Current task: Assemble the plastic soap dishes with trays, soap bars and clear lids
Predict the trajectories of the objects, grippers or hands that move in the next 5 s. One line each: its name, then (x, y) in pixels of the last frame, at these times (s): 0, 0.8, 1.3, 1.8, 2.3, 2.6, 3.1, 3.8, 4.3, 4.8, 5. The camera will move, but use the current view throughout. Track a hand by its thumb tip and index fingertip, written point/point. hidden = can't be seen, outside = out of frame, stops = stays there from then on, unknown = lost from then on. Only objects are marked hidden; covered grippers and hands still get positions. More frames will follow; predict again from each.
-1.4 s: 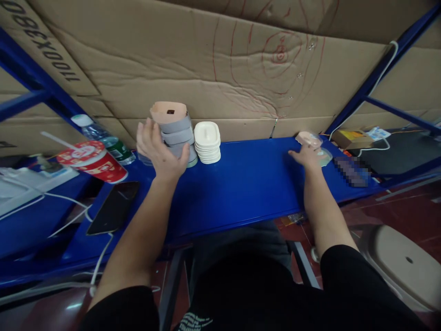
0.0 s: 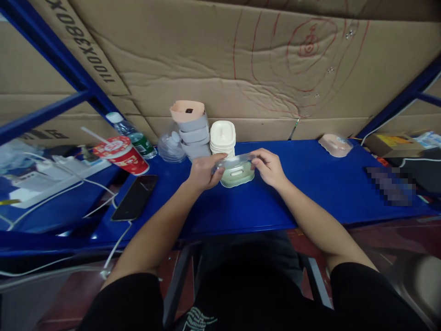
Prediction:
green soap dish tray: (237, 175) (237, 175) (237, 175) (237, 175) (237, 175) (235, 172) (231, 160) (238, 163) (183, 114) (183, 103) (183, 104)
clear plastic lid: (236, 162) (193, 142) (166, 130) stops
right hand: (251, 159)/(246, 156) (245, 162)/(242, 158) (242, 169)/(238, 166) (240, 171)/(237, 167) (243, 188)/(239, 165) (239, 185)/(239, 168) (239, 175)/(249, 140) (257, 156)/(252, 146) (244, 175)/(238, 164) (259, 175)/(249, 174) (255, 180)/(251, 178)

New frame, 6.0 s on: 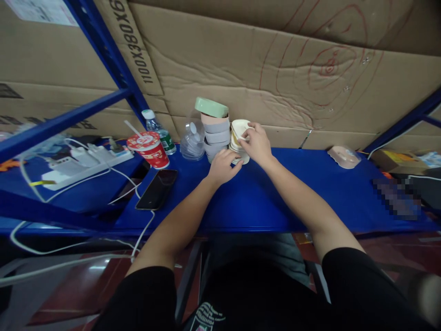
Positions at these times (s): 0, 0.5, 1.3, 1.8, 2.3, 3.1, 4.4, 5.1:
pink soap dish tray: (344, 157) (344, 157) (326, 163) (262, 183) (262, 181) (262, 181) (259, 183) (256, 175)
clear plastic lid: (346, 155) (346, 155) (328, 160) (263, 181) (262, 166) (164, 112) (192, 126) (192, 126)
left hand: (241, 161)/(240, 160) (243, 167)/(242, 155) (246, 173)/(245, 165) (250, 192)/(250, 160) (250, 174)/(252, 161) (171, 131)/(157, 121) (223, 148)/(220, 142) (251, 192)/(250, 157)
right hand: (240, 141)/(241, 139) (252, 140)/(257, 128) (317, 165)/(330, 156) (268, 196)/(255, 176) (270, 172)/(264, 160) (263, 170)/(262, 154) (260, 202)/(252, 172) (263, 190)/(255, 173)

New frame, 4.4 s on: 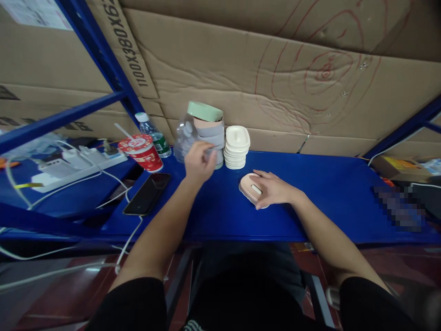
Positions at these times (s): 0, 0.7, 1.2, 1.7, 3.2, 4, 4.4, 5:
pink soap dish tray: (254, 189) (250, 181) (251, 179) (248, 176) (242, 171) (235, 143) (217, 87) (205, 101)
cream soap dish insert: hidden (249, 195) (249, 195) (247, 191) (235, 134) stops
left hand: (217, 153)/(214, 147) (245, 198)/(246, 162) (246, 185)/(244, 162) (235, 165)/(233, 167) (226, 158)/(228, 173) (222, 155)/(230, 162) (233, 162)/(236, 165) (237, 166)/(239, 169)
right hand: (255, 210)/(247, 178) (257, 197)/(249, 179) (260, 200)/(247, 174) (256, 209)/(245, 185) (240, 147)/(244, 144) (238, 167)/(242, 147) (214, 104)/(222, 91) (200, 108)/(208, 101)

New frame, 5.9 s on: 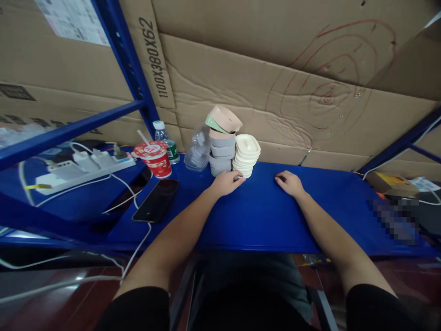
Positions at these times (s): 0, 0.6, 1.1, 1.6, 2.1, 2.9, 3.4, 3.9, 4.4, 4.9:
pink soap dish tray: (225, 118) (225, 118) (225, 118) (225, 118) (225, 118) (227, 117) (265, 122) (255, 190) (263, 189) (275, 191)
cream soap dish insert: (247, 145) (247, 145) (247, 145) (247, 144) (278, 179) (254, 192) (257, 196) (257, 196) hidden hidden
left hand: (246, 178)/(244, 177) (243, 179)/(241, 177) (243, 180)/(242, 178) (244, 180)/(243, 178) (245, 180)/(244, 179) (243, 186)/(251, 179) (249, 185)/(249, 180) (249, 174)/(247, 180) (250, 180)/(249, 179) (203, 138)/(194, 126)
right hand: (276, 174)/(275, 174) (276, 180)/(275, 177) (243, 138)/(244, 127) (244, 154)/(250, 147) (267, 182)/(274, 184) (233, 129)/(237, 122) (265, 146)/(266, 144) (256, 200)/(250, 199) (255, 208)/(251, 200) (255, 207)/(250, 197)

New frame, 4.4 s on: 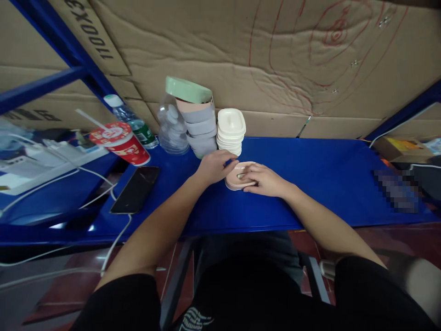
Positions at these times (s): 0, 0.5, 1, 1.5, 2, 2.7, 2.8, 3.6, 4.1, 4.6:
pink soap dish tray: (241, 176) (249, 179) (249, 179) (249, 179) (249, 179) (249, 179) (249, 179) (255, 173) (258, 175) (297, 152)
clear plastic lid: (171, 115) (168, 115) (164, 110) (125, 91) (248, 156) (250, 168) (248, 172) (252, 167) (256, 170) (298, 149)
left hand: (235, 162)/(236, 161) (171, 116)/(155, 100) (153, 107)/(152, 93) (86, 95)/(80, 77) (223, 157)/(228, 155) (248, 190)/(253, 165) (247, 193)/(252, 165) (250, 182)/(251, 158) (254, 188)/(254, 159) (246, 170)/(243, 149)
right hand: (243, 191)/(239, 183) (243, 190)/(236, 181) (243, 191)/(236, 180) (243, 189)/(237, 180) (276, 163)/(252, 148) (254, 180)/(249, 152) (254, 183)/(247, 158) (255, 184)/(248, 155) (256, 188)/(249, 154) (292, 161)/(303, 141)

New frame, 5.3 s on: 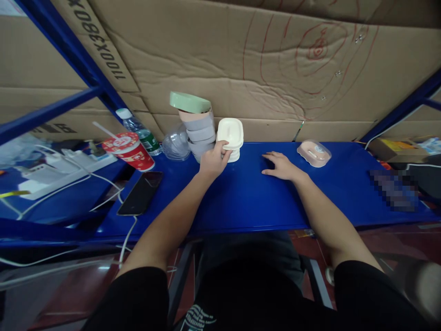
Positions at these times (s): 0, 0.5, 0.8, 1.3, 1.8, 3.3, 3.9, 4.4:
green soap dish tray: (190, 103) (190, 103) (190, 103) (191, 102) (242, 126) (250, 173) stops
cream soap dish insert: (230, 132) (256, 178) (253, 178) (253, 178) (253, 178) hidden hidden hidden
left hand: (228, 152)/(226, 144) (247, 181)/(242, 176) (230, 152)/(227, 148) (201, 103)/(177, 94) (230, 151)/(219, 135) (183, 138)/(176, 134) (189, 141)/(184, 133) (186, 139)/(184, 137)
right hand: (261, 171)/(261, 155) (269, 165)/(269, 154) (267, 170)/(267, 156) (267, 169)/(266, 157) (269, 157)/(270, 136) (254, 186)/(252, 160) stops

